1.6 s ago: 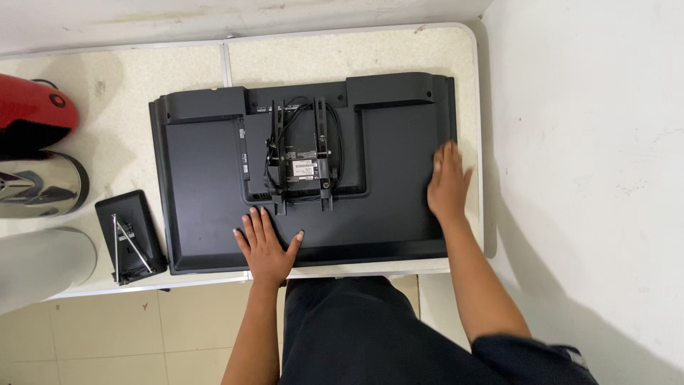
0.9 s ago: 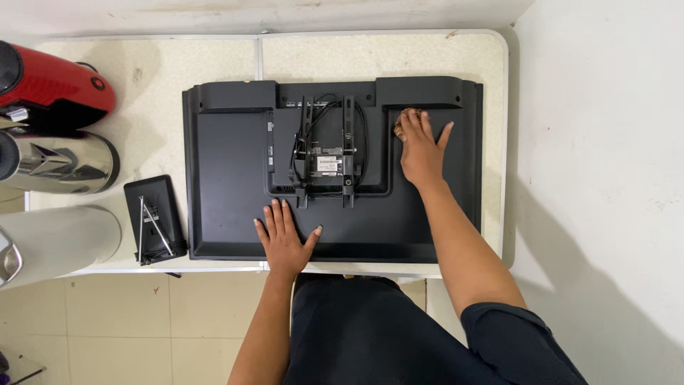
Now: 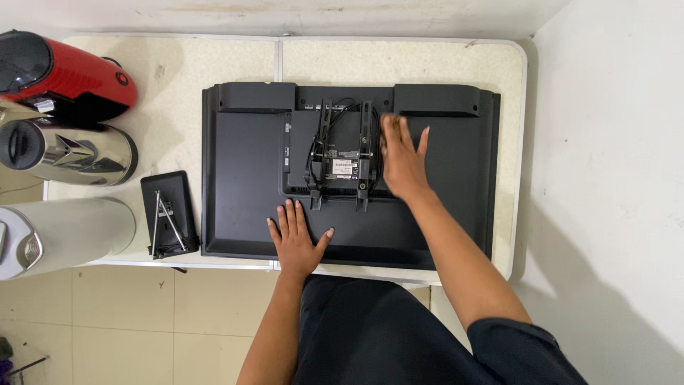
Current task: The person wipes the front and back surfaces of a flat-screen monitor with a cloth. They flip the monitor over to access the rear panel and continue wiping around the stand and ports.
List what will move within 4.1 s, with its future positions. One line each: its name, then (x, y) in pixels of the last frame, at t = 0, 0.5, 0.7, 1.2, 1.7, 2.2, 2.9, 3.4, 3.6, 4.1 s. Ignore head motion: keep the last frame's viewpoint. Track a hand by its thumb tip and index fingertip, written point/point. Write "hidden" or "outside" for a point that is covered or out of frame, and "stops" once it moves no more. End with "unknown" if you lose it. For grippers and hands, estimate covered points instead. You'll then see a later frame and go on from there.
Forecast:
brown patterned cloth: (388, 125) (385, 132) (383, 129) (388, 135) (405, 160) (376, 212) (389, 227) (357, 251) (400, 255) (428, 230)
right hand: (390, 151)/(387, 119) (386, 149)/(393, 116) (384, 149)/(393, 117) (388, 153)/(387, 126) (402, 176)/(403, 154) (373, 237)/(374, 213) (366, 260)/(373, 229) (362, 280)/(349, 260) (395, 283)/(386, 263) (400, 256)/(418, 227)

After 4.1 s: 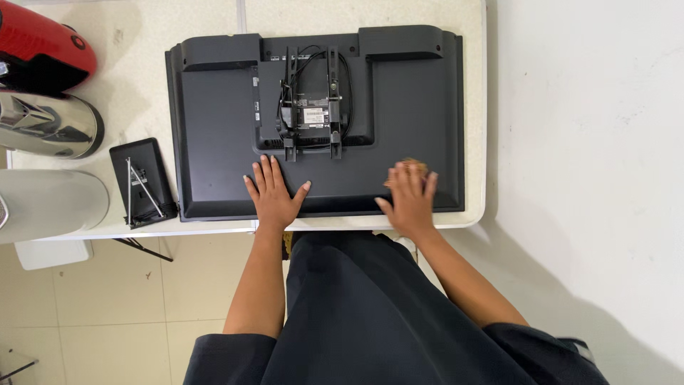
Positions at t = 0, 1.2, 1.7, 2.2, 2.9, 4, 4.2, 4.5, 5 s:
brown patterned cloth: (408, 171) (420, 156) (425, 128) (438, 115) (458, 166) (394, 67) (431, 62) (459, 49) (410, 31)
left hand: (308, 184)/(271, 159) (308, 185)/(270, 160) (309, 184)/(271, 159) (308, 184)/(270, 160) (338, 185)/(299, 156) stops
right hand: (384, 199)/(399, 170) (401, 177)/(402, 154) (408, 141)/(407, 132) (425, 140)/(420, 116) (441, 176)/(458, 159) (403, 88)/(387, 71) (430, 81)/(422, 62) (458, 62)/(463, 41) (409, 53)/(406, 27)

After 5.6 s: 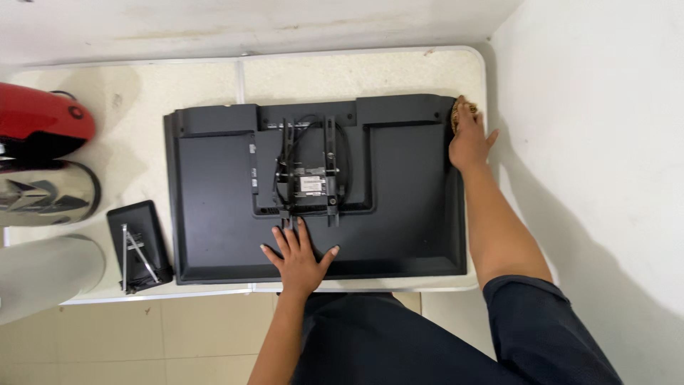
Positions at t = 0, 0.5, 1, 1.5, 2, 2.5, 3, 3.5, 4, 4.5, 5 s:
brown patterned cloth: (463, 111) (463, 239) (445, 213) (398, 218) (384, 232) (423, 215) (405, 209) (393, 229) (332, 245) (400, 260) (434, 268)
left hand: (337, 249)/(298, 222) (331, 251)/(292, 222) (331, 252)/(292, 224) (330, 252)/(292, 224) (332, 253)/(293, 225) (323, 248)/(293, 224) (315, 246)/(293, 223) stops
right hand: (463, 135)/(462, 105) (461, 264)/(459, 234) (413, 227)/(440, 207) (385, 248)/(391, 221) (371, 259)/(374, 234) (402, 238)/(404, 216) (397, 231)/(392, 213) (398, 256)/(386, 238) (344, 270)/(328, 252) (397, 286)/(388, 267) (411, 289)/(413, 266)

